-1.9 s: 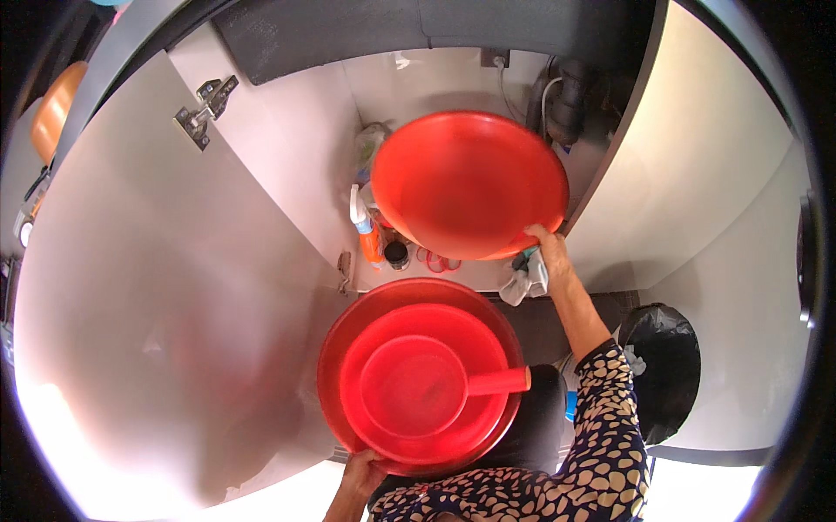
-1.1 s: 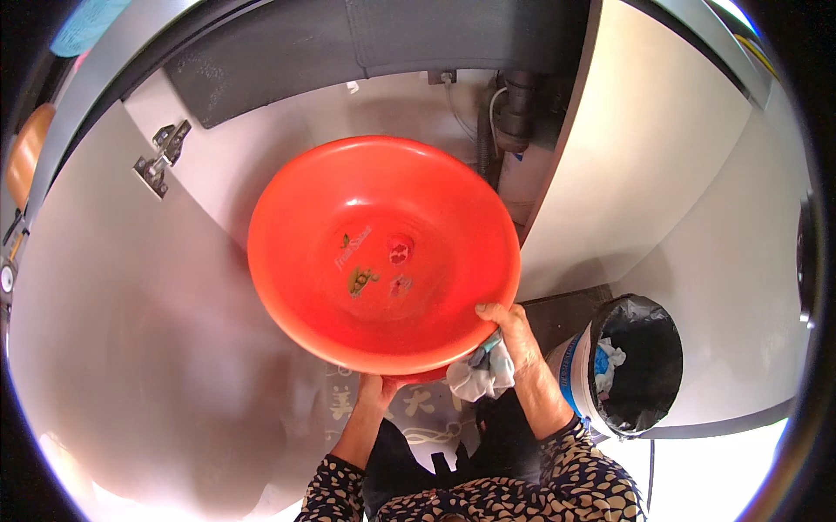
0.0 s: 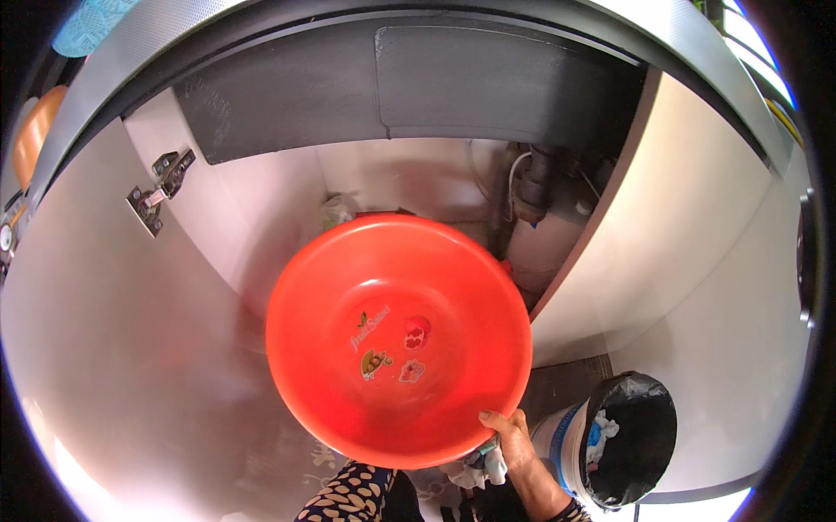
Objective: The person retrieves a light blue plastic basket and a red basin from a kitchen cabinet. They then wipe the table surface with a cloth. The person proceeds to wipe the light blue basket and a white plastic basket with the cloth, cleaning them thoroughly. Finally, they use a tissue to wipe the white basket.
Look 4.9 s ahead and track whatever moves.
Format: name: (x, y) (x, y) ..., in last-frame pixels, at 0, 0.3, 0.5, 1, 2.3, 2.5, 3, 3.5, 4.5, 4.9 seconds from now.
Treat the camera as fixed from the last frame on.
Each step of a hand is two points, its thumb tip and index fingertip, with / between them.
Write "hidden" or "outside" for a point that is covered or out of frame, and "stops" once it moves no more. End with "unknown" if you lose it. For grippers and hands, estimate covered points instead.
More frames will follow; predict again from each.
large red basin with fruit print: (398, 342) (400, 339) (399, 334) (360, 358) (630, 485) (697, 443) (711, 440) (719, 442) (702, 486) hidden
stack of red basins with ladle: (504, 268) (492, 254) (494, 259) (469, 268) (469, 268) (469, 268) (469, 268) hidden hidden hidden
gray and teal striped cloth: (475, 468) (474, 461) (470, 454) (441, 462) hidden hidden hidden hidden hidden hidden
cabinet door: (137, 359) (137, 359) (137, 359) (137, 359) (183, 463) (264, 472) (375, 323) (354, 277) (433, 190) (433, 190)
light blue plastic mesh basket: (91, 23) (91, 23) (91, 23) (91, 23) (91, 23) (91, 23) (91, 23) (91, 23) outside hidden
left hand: (386, 391)/(391, 389) (389, 390)/(394, 388) (392, 391)/(396, 390) (386, 421)/(390, 421) unknown
right hand: (483, 414)/(474, 408) (480, 411)/(474, 400) (475, 403)/(468, 392) (440, 420)/(434, 412) unknown

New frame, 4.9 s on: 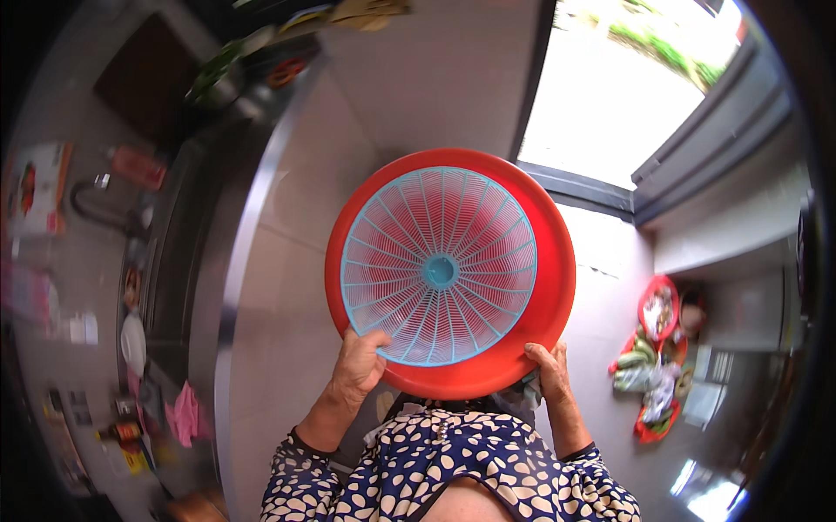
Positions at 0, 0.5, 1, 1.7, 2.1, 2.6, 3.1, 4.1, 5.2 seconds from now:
large red basin with fruit print: (451, 274) (641, 359) (688, 431) (682, 512) outside hidden hidden hidden hidden
gray and teal striped cloth: (530, 390) (609, 470) (620, 501) outside outside hidden hidden hidden hidden
light blue plastic mesh basket: (439, 266) (673, 357) (699, 440) (677, 519) outside hidden hidden hidden hidden
left hand: (390, 337)/(391, 309) (617, 392)/(628, 364) (677, 426)/(682, 423) (675, 500)/(675, 498) (690, 516)/(690, 515) (705, 518)/(706, 514) unknown
right hand: (530, 348)/(525, 346) (636, 442)/(631, 437) (646, 492)/(645, 488) outside outside unknown

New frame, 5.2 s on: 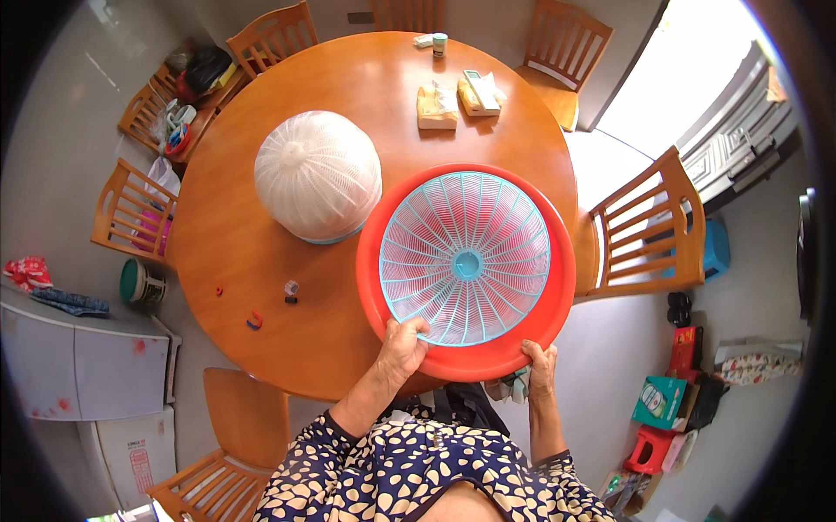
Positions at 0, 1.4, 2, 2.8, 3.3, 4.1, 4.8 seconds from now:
large red basin with fruit print: (466, 271) (466, 220) stops
gray and teal striped cloth: (507, 388) (521, 336) (369, 333) (367, 318) stops
light blue plastic mesh basket: (464, 258) (447, 234) (269, 312) (238, 240) stops
white plastic mesh basket: (317, 175) (317, 175) (317, 175) (317, 175) (321, 177) (277, 147) (499, 210)
left hand: (427, 327)/(430, 301) (389, 301)/(383, 273) (207, 323)/(211, 304) (232, 286)/(234, 284) (269, 155)/(289, 161) (215, 147)/(244, 150) (431, 147)/(462, 159)
right hand: (527, 343)/(521, 345) (535, 281)/(533, 253) (364, 329)/(342, 305) (357, 260)/(384, 242) (394, 192)/(386, 188) (355, 164)/(357, 152) (586, 241)/(557, 220)

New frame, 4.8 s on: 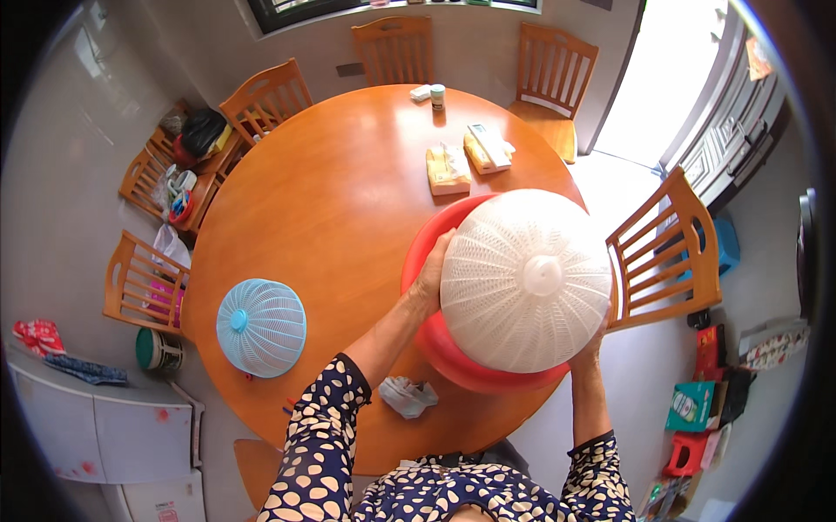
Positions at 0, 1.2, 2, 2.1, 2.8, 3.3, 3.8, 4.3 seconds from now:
gray and teal striped cloth: (408, 397) (408, 397) (405, 416) (403, 406) (427, 411) (395, 277) (338, 286) (363, 211)
white plastic mesh basket: (525, 281) (506, 294) stops
left hand: (452, 226)/(483, 234) (365, 345)/(361, 337) (381, 394)/(383, 389) (389, 392)/(389, 386) (254, 311)/(244, 304) (252, 321)/(240, 305) (241, 319)/(235, 320) (233, 326)/(223, 334)
right hand: (610, 295)/(581, 278) (584, 277)/(590, 255) (394, 407)/(394, 396) (392, 404)/(389, 390) (427, 409)/(427, 387) (387, 294)/(396, 270) (337, 307)/(332, 288) (355, 230)/(357, 207)

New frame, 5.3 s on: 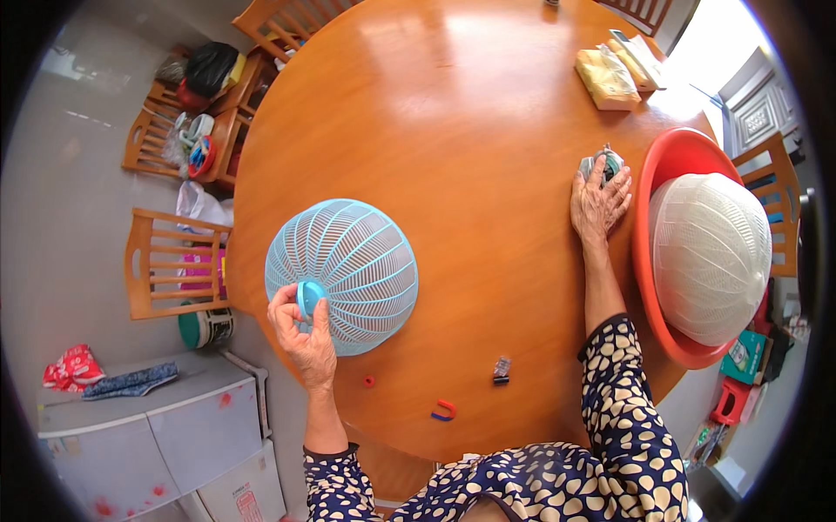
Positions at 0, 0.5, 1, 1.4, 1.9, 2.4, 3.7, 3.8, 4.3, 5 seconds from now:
gray and teal striped cloth: (601, 166) (442, 264) (567, 291) (609, 399) (731, 368) (779, 354) (701, 406) (699, 412) (714, 427) (770, 283)
light blue plastic mesh basket: (341, 277) (335, 264) (462, 201) (490, 207) (482, 203) stops
left hand: (324, 301)/(306, 318) (320, 302)/(301, 320) (454, 201)/(442, 196) (490, 193)/(470, 156) (606, 264)/(608, 250) (744, 387)/(756, 359) (689, 384)/(689, 381) (673, 401)/(670, 391) (704, 420)/(702, 422) (703, 328)/(691, 297)
right hand: (579, 176)/(602, 157) (457, 290)/(441, 275) (557, 316)/(563, 293) (607, 405)/(615, 395) (750, 365)/(745, 356) (790, 349)/(791, 338) (734, 398)/(730, 397) (737, 403)/(733, 403) (737, 418)/(738, 408) (762, 299)/(780, 275)

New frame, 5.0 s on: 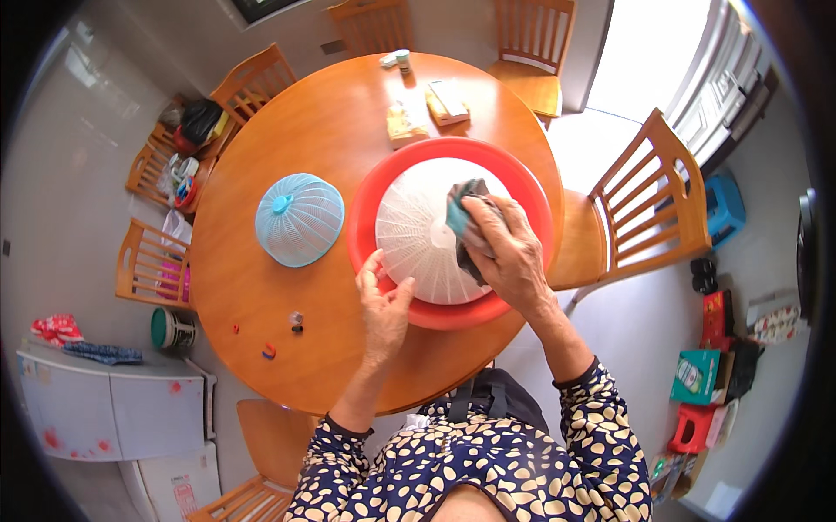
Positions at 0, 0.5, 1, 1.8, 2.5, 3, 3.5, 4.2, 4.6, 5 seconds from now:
gray and teal striped cloth: (468, 222) (450, 212) (529, 145) (345, 217) (324, 239) (280, 301) (278, 351) (282, 370) (295, 318) (286, 350)
white plastic mesh basket: (441, 231) (447, 229) (454, 190) (381, 198) (403, 194) (297, 219) (296, 317) (300, 341) (319, 353) (294, 342)
left hand: (409, 280)/(384, 252) (421, 278)/(389, 252) (360, 240)/(377, 220) (337, 260)/(343, 219) (324, 260)/(357, 213) (248, 312)/(274, 254) (264, 361)/(285, 333) (257, 355)/(284, 339) (283, 375)/(305, 342) (254, 374)/(281, 341)
right hand: (473, 243)/(474, 208) (449, 231)/(441, 216) (522, 143)/(519, 124) (382, 241)/(353, 210) (349, 268)/(321, 232) (308, 329)/(270, 309) (294, 376)/(267, 362) (303, 385)/(282, 374) (300, 323)/(285, 306) (293, 382)/(273, 363)

